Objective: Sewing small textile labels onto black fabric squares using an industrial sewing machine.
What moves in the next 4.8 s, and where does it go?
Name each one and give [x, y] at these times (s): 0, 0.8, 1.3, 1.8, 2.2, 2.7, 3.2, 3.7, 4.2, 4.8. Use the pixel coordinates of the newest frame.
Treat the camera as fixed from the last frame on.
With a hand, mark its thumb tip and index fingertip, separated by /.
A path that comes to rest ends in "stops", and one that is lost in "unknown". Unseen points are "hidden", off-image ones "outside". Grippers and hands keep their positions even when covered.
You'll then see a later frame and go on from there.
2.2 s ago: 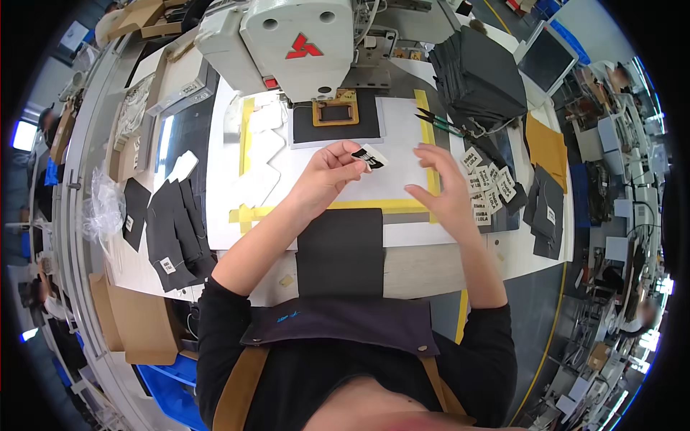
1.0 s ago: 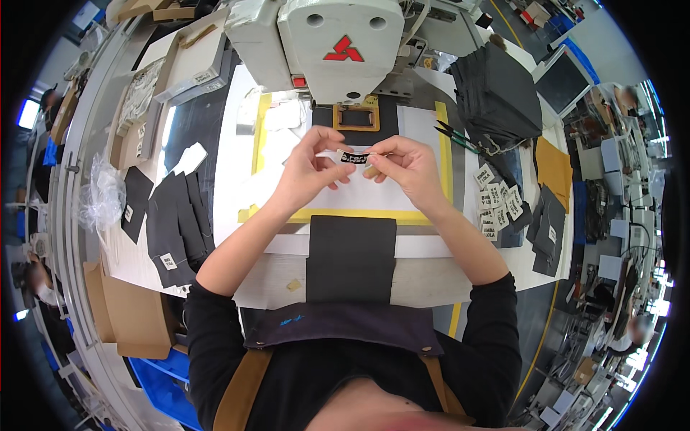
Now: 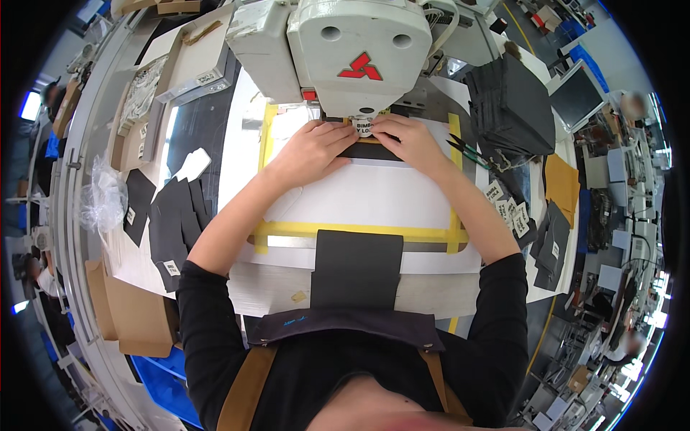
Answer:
cream printed textile label: [362, 127] [368, 129] [364, 129] [362, 128] [364, 127] [365, 130] [365, 131] [365, 120] [366, 123] [342, 130]
black fabric square: [363, 144] [363, 144] [363, 144] [363, 144] [363, 144] [363, 144] [363, 144] [362, 131] [363, 133] [336, 143]
left hand: [344, 158]/[354, 137] [351, 164]/[357, 136] [356, 171]/[365, 141] [351, 163]/[336, 119] [351, 164]/[337, 120] [341, 153]/[336, 119] [334, 145]/[338, 120] [329, 130]/[323, 125] [326, 129]/[320, 125] [297, 133]/[306, 122]
right hand: [377, 135]/[375, 128] [381, 149]/[378, 137] [375, 155]/[372, 136] [373, 155]/[358, 136] [381, 153]/[364, 135] [386, 154]/[369, 137] [386, 156]/[374, 143] [391, 135]/[384, 129] [389, 137]/[387, 134] [370, 159]/[360, 147]

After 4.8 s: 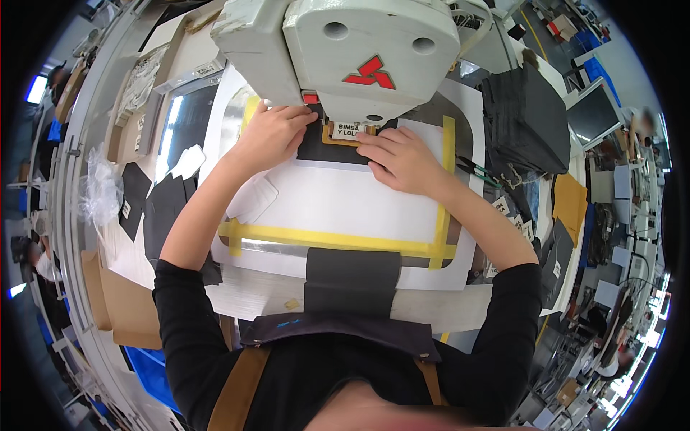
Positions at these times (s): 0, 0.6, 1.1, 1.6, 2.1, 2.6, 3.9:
cream printed textile label: [347, 131] [359, 136] [357, 135] [352, 132] [353, 134] [351, 134] [371, 134]
black fabric square: [340, 147] [354, 150] [351, 149] [351, 149] [355, 149] [354, 151] [364, 148]
left hand: [299, 132]/[310, 121] [333, 150]/[351, 141] [332, 149]/[346, 138] [332, 147]/[350, 138] [331, 147]/[347, 141] [330, 147]/[346, 140] [318, 157]/[327, 145]
right hand: [375, 165]/[365, 151] [375, 162]/[373, 147] [375, 160]/[370, 149] [382, 156]/[381, 151] [382, 158]/[384, 154] [382, 151]/[385, 148] [403, 151]/[405, 149]

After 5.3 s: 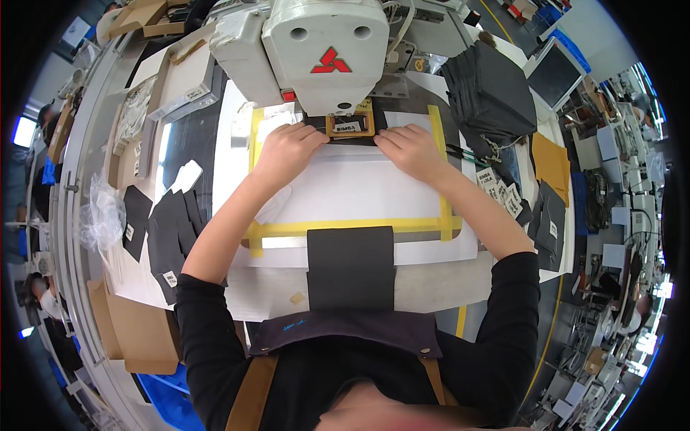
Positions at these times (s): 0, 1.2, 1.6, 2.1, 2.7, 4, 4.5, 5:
cream printed textile label: [346, 127] [363, 218] [370, 216] [376, 218] hidden [174, 261] stops
black fabric square: [348, 133] [345, 216] [351, 218] [354, 220] [313, 180] [174, 244] stops
green thread snips: [464, 153] [464, 115] [380, 151] [372, 163] [443, 140] [454, 151] stops
small white backing patch: hidden hidden hidden hidden hidden [267, 199] [255, 199] [315, 171]
left hand: [318, 146]/[320, 143] [376, 258]/[388, 252] [384, 259]/[395, 250] [391, 259]/[399, 253] [276, 182]/[282, 163] [260, 197]/[259, 181] [260, 204]/[256, 195] [309, 174]/[307, 170]
right hand: [385, 147]/[381, 140] [466, 123]/[468, 121] [375, 145]/[394, 146] [361, 161]/[384, 146] [434, 145]/[447, 134] [374, 196]/[368, 189] [312, 203]/[305, 195] [330, 179]/[329, 173]

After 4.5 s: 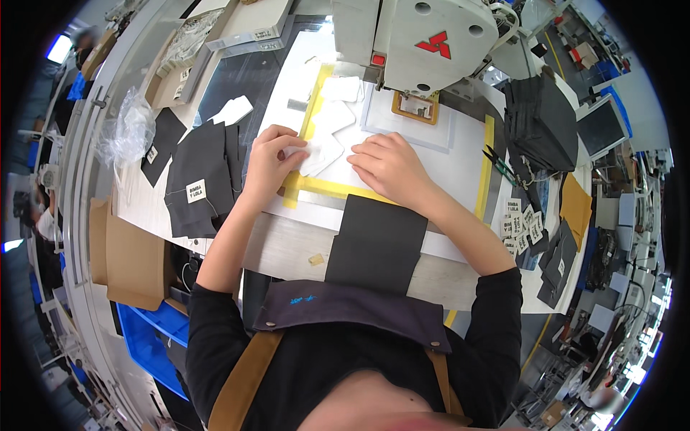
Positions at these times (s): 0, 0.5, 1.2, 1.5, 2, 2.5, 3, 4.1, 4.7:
small white backing patch: [301, 151] [374, 139] [413, 126] [412, 117] [413, 111] [416, 109] hidden [417, 107] [417, 107]
left hand: [303, 157]/[302, 147] [365, 142]/[364, 137] [385, 175]/[407, 138] [388, 177]/[404, 135] [390, 180]/[400, 135] [417, 171]/[425, 120] [423, 164]/[425, 121] [394, 225]/[401, 214] [393, 224]/[407, 210]
right hand: [358, 170]/[354, 161] [383, 152]/[385, 146] [408, 163]/[417, 140] [408, 162]/[417, 135] [405, 166]/[414, 134] [405, 172]/[413, 137] [407, 169]/[414, 137] [413, 250]/[420, 231] unknown

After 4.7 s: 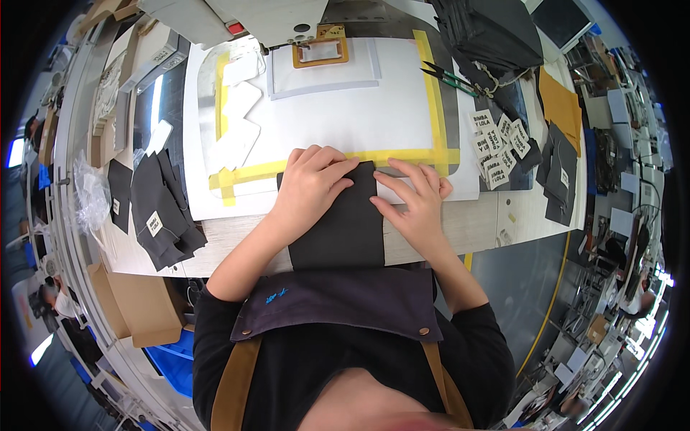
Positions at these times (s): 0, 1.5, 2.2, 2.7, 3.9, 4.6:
black fabric square: [336, 213] [404, 122] [398, 104] [395, 105] [322, 70] [323, 70]
left hand: [345, 184]/[354, 164] [353, 155]/[357, 148] [339, 109]/[347, 52] [343, 113]/[350, 60] [290, 98]/[298, 83] [281, 105]/[275, 88]

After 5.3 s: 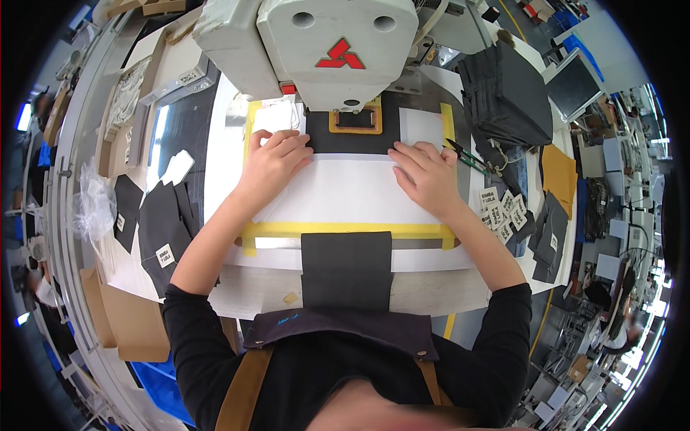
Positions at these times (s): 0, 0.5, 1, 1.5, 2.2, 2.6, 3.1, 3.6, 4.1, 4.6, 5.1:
cream printed textile label: hidden hidden hidden hidden [490, 199] [493, 211] [487, 187] [387, 187] [354, 141] [350, 125] [351, 122]
left hand: [306, 160]/[306, 152] [299, 163]/[312, 148] [297, 164]/[311, 149] [298, 163]/[311, 149] [300, 168]/[319, 152] [313, 186]/[333, 172] [329, 202]/[347, 191] [364, 216]/[378, 205] [337, 148]/[344, 142] [334, 150]/[344, 140] [341, 155]/[350, 133]
right hand: [397, 171]/[395, 155] [397, 170]/[396, 155] [397, 171]/[396, 157] [399, 177]/[396, 155] [501, 202]/[500, 192] [489, 219]/[500, 202] [487, 188]/[488, 167] [395, 195]/[393, 170] [367, 149]/[364, 141] [361, 132]/[358, 125] [362, 129]/[359, 123]

